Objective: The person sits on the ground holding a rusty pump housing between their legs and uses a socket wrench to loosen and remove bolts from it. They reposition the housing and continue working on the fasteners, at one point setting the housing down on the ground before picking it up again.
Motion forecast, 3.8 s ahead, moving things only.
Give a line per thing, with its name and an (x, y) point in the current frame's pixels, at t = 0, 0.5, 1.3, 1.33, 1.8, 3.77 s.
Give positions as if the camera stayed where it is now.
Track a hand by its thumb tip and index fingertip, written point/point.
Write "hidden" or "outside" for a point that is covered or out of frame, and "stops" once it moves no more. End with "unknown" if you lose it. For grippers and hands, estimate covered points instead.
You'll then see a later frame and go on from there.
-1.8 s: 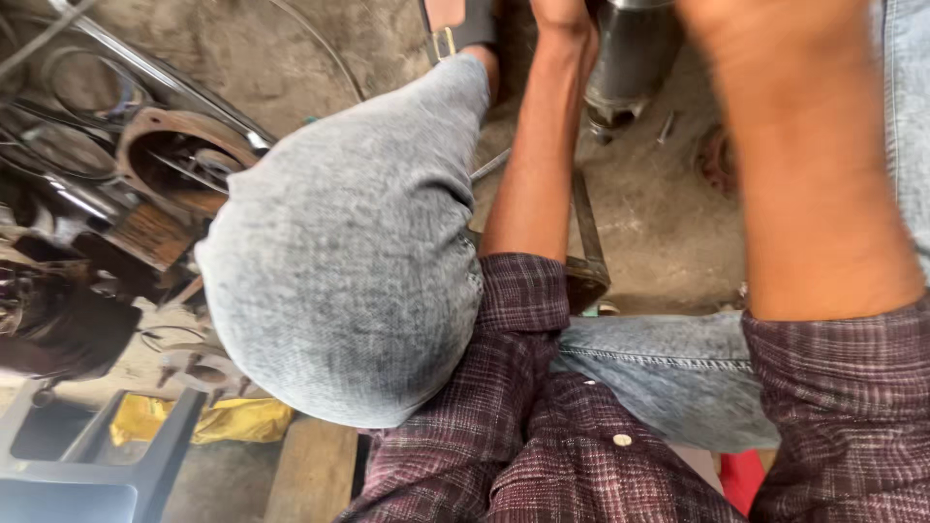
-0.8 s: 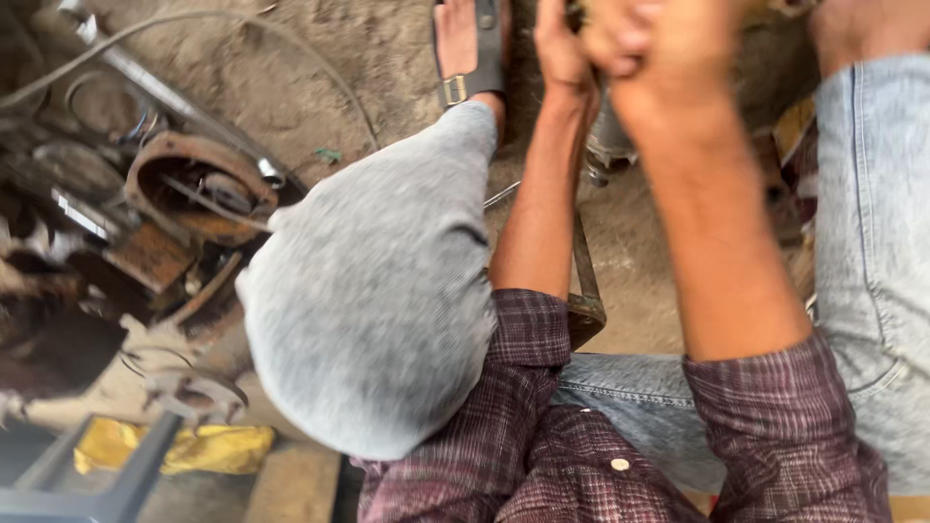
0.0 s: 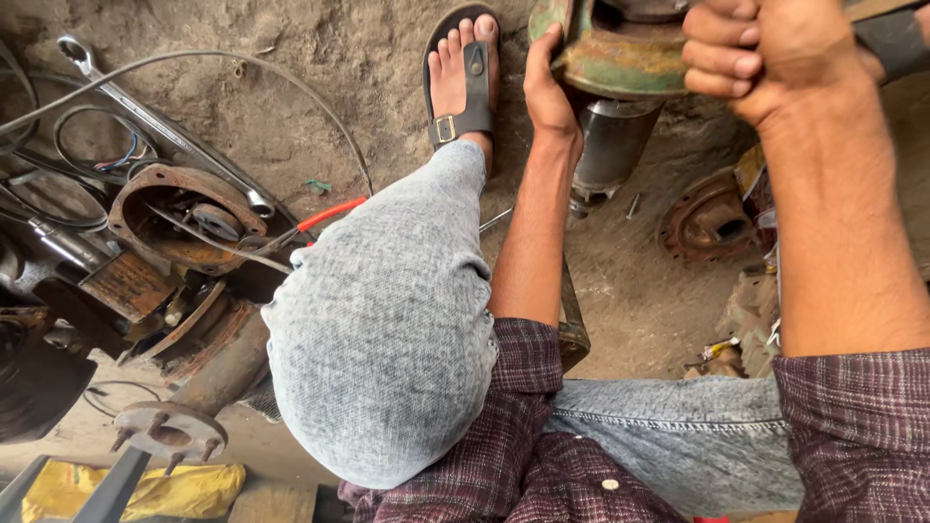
left hand: (548, 32)/(572, 22) (548, 32)/(576, 21) (535, 30)/(558, 20) (536, 31)/(559, 21) (537, 31)/(566, 20) (527, 23)/(557, 17)
right hand: outside/(765, 17) (687, 4)/(722, 56) outside/(768, 30) outside/(773, 25) (660, 7)/(687, 58) outside/(735, 45)

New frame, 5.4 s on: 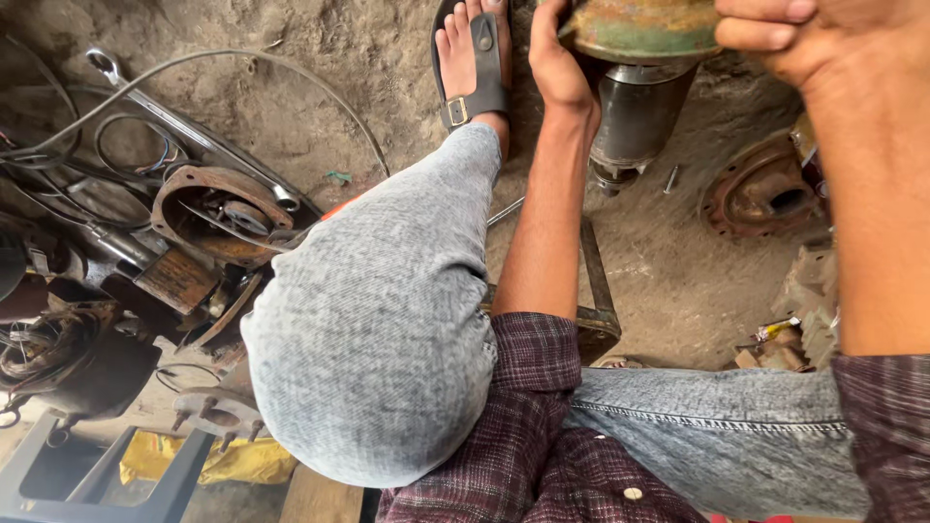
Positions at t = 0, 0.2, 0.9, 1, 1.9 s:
rusty green pump housing with steel rotor: (639, 55) (646, 57) (634, 47) (635, 48) (667, 50)

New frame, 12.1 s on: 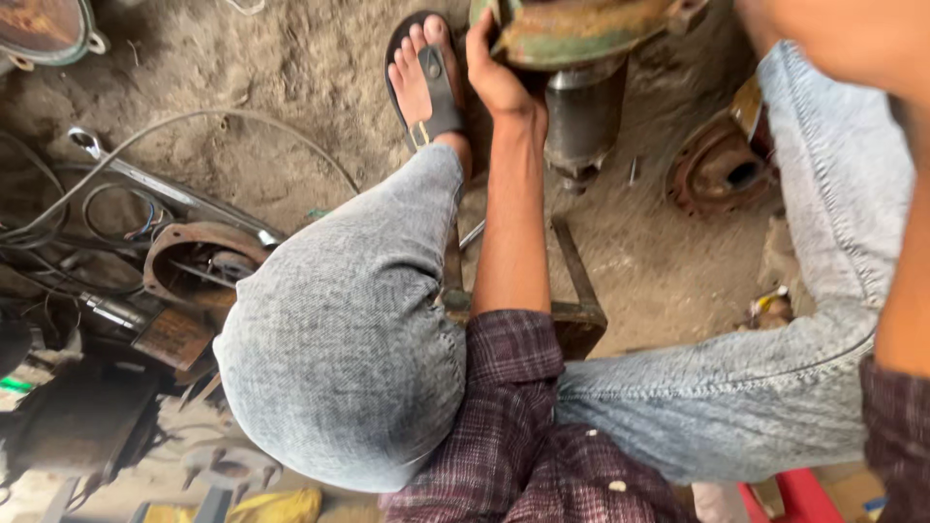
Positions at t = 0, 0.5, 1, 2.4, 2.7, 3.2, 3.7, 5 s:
rusty green pump housing with steel rotor: (584, 55) (557, 18) (576, 15) (611, 44) (613, 47) (674, 16) (611, 45) (596, 49)
slim steel wrench: hidden (670, 45) outside outside outside outside outside hidden
left hand: (478, 18)/(504, 4) outside outside/(552, 2) (631, 25)/(640, 14) (634, 29)/(644, 22) (634, 37)/(633, 25) (638, 25)/(637, 11) (537, 17)/(542, 14)

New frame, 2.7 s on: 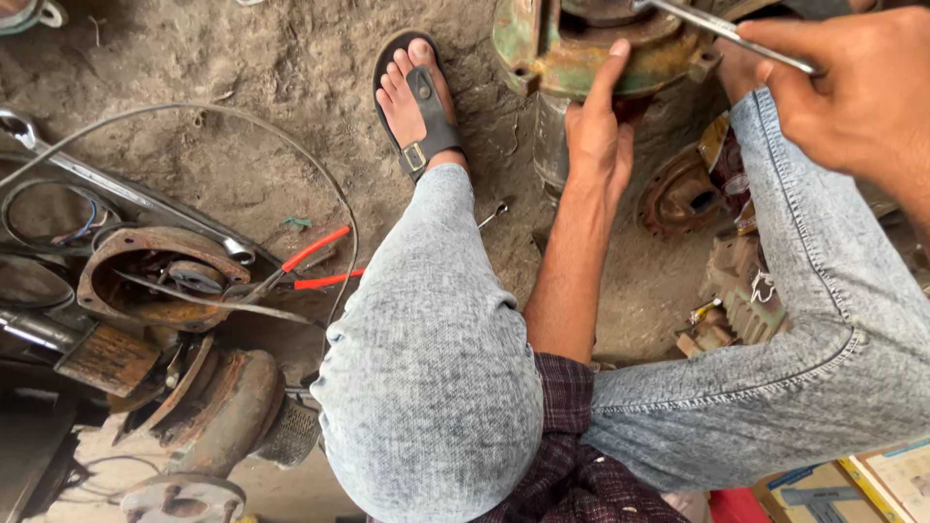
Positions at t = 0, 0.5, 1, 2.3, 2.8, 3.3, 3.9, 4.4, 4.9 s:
rusty green pump housing with steel rotor: (593, 73) (646, 50) (592, 70) (576, 72) (571, 87) (574, 91) (548, 127) (559, 87) (572, 89)
left hand: (617, 58)/(619, 52) (612, 65)/(608, 53) (620, 55)/(614, 41) (526, 36)/(526, 32) (530, 41)/(531, 26) (540, 50)/(530, 31) (496, 11)/outside (506, 39)/(509, 29) (534, 47)/(520, 31)
right hand: (758, 66)/(746, 29) (559, 88)/(562, 76) (742, 44)/(746, 42) unknown

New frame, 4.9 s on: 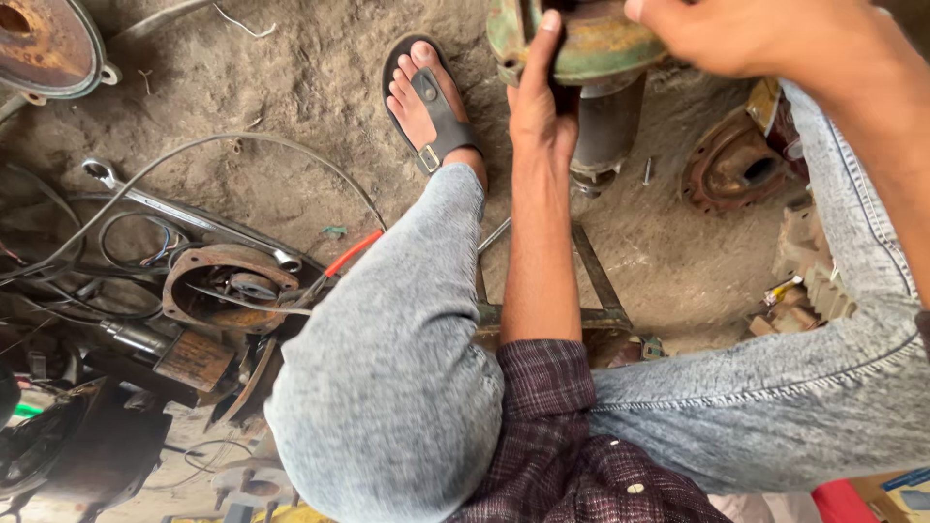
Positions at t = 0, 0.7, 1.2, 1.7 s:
right hand: (642, 2)/(659, 21) (533, 42)/(544, 44) (662, 21)/(671, 27) (681, 25)/(689, 40)

